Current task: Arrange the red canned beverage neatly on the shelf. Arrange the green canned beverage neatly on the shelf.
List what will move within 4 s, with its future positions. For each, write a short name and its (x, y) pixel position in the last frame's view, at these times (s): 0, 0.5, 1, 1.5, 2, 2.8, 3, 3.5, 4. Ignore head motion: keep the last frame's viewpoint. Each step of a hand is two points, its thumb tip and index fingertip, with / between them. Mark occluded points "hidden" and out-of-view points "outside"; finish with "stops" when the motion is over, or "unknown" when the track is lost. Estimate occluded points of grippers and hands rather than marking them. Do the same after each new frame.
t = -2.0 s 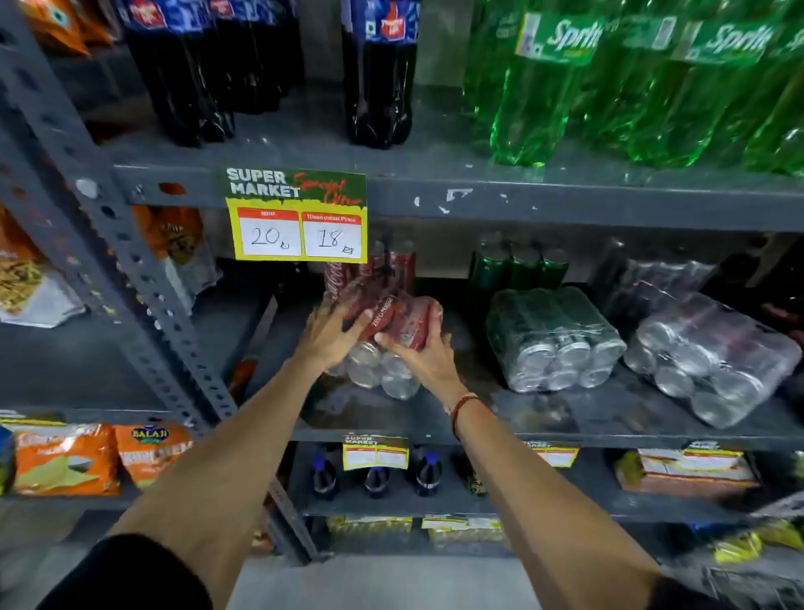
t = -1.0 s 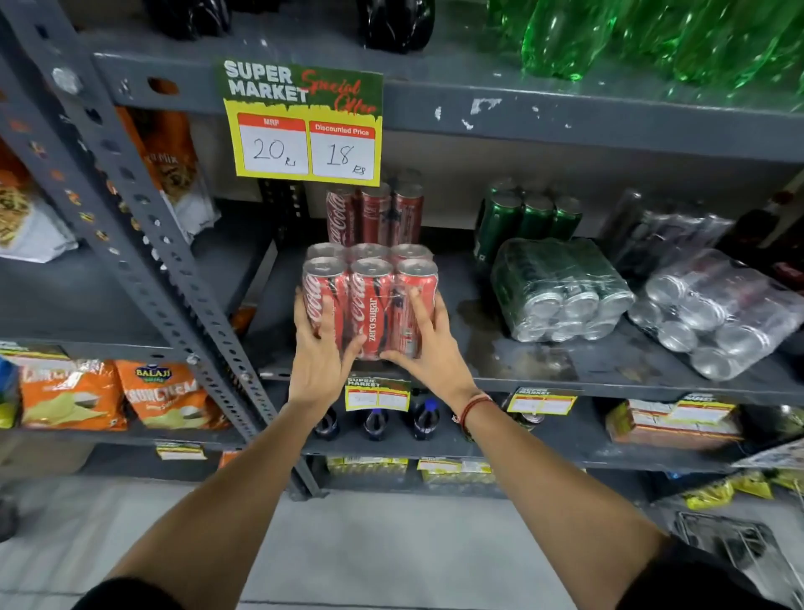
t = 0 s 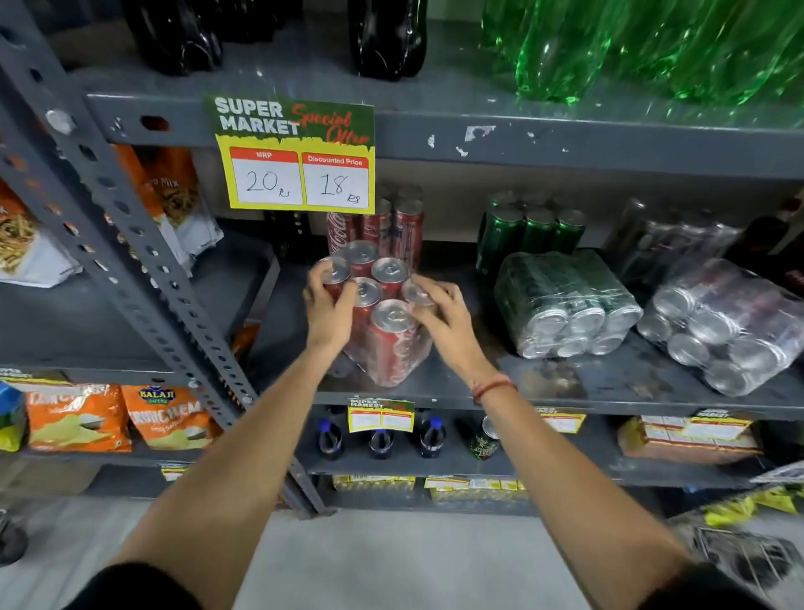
six-pack of red Coca-Cola cans: (374, 314) (376, 310) (371, 297) (372, 297) (371, 302) stops
six-pack of green cans: (567, 304) (567, 304) (567, 304) (567, 304) (567, 304) (578, 303) (579, 304) (599, 312) (617, 316)
left hand: (353, 282)/(335, 263) (367, 302)/(339, 283) (410, 333)/(339, 291) (332, 324)/(341, 250) (338, 335)/(336, 257) (588, 295)/(523, 260) (589, 299)/(523, 259) (577, 360)/(554, 295) (597, 326)/(544, 282)
right hand: (409, 308)/(414, 281) (398, 251)/(405, 242) (379, 277)/(382, 245) (382, 297)/(412, 269) (393, 296)/(414, 266) (590, 290)/(591, 253) (593, 292)/(593, 253) (596, 349)/(646, 294) (630, 321)/(663, 261)

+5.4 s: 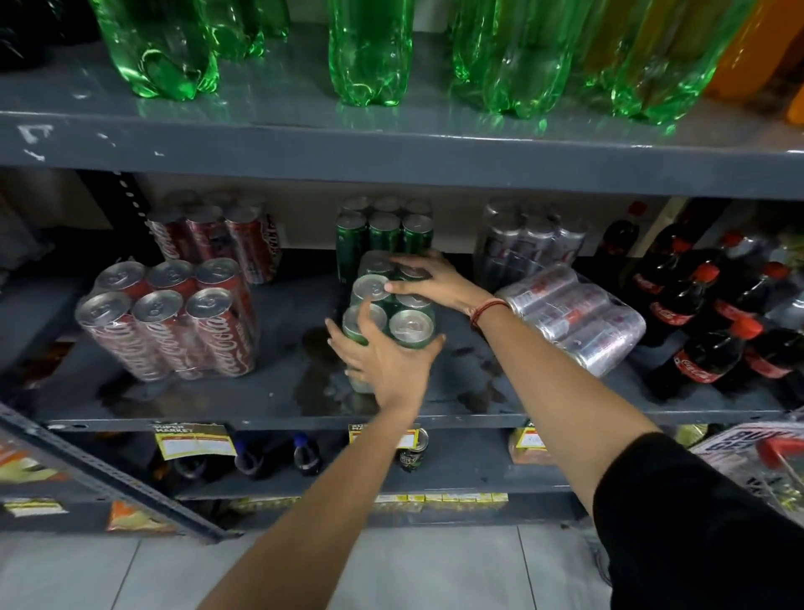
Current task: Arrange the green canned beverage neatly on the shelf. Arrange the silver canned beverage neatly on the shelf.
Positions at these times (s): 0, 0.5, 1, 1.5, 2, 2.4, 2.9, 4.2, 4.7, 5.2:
six-pack of silver cans: (574, 319) (574, 319) (559, 331) (546, 333) (541, 331) (539, 331) (536, 329) (552, 326) (551, 321) (558, 338)
left hand: (449, 337)/(370, 304) (354, 336)/(366, 276) (464, 282)/(448, 222) (577, 308)/(556, 272) (553, 352)/(524, 290) (527, 386)/(520, 329) (570, 320)/(522, 291) (619, 365)/(565, 311) (549, 344)/(542, 277) (549, 363)/(550, 298)
right hand: (386, 287)/(387, 261) (396, 302)/(430, 278) (555, 285)/(608, 269) (567, 323)/(623, 299) (561, 361)/(618, 281) (550, 383)/(606, 321) (577, 315)/(580, 285) (587, 291)/(592, 272) (589, 301)/(606, 279) (600, 323)/(614, 293)

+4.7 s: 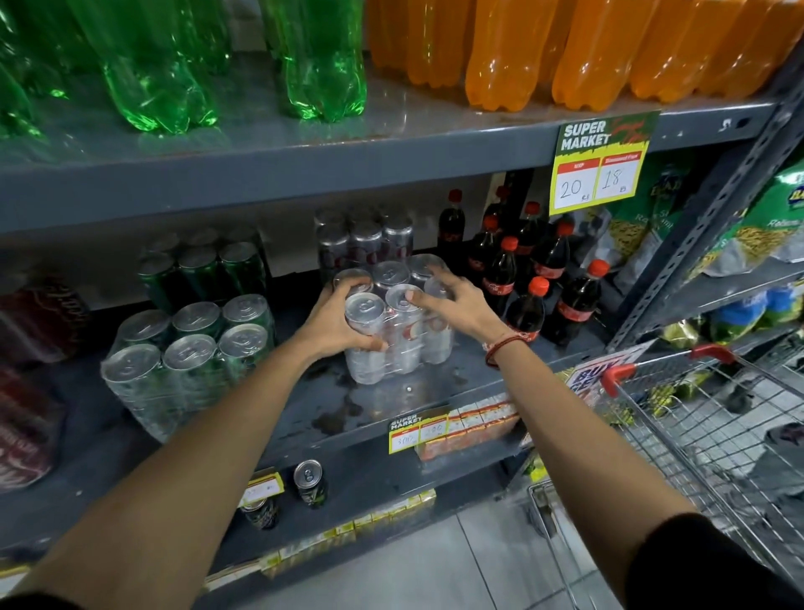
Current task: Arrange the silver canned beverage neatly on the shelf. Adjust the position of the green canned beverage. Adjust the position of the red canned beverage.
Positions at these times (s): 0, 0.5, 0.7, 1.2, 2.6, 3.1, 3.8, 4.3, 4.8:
six-pack of green cans: (188, 365) (188, 365) (188, 365) (188, 365) (196, 377) (189, 412) (190, 416) (183, 417) (189, 410)
six-pack of silver cans: (396, 319) (400, 335) (403, 344) (405, 346) (423, 341) stops
left hand: (384, 346)/(367, 280) (384, 366)/(373, 301) (387, 376)/(376, 309) (388, 380)/(377, 311) (175, 414)/(143, 333) (166, 455)/(131, 362) (160, 458)/(131, 364) (151, 462)/(124, 364) outside
right hand: (408, 295)/(428, 268) (417, 314)/(432, 281) (421, 322)/(437, 288) (423, 325)/(439, 291) (220, 402)/(228, 319) (215, 440)/(226, 347) (223, 438)/(229, 349) (215, 442)/(227, 349) outside

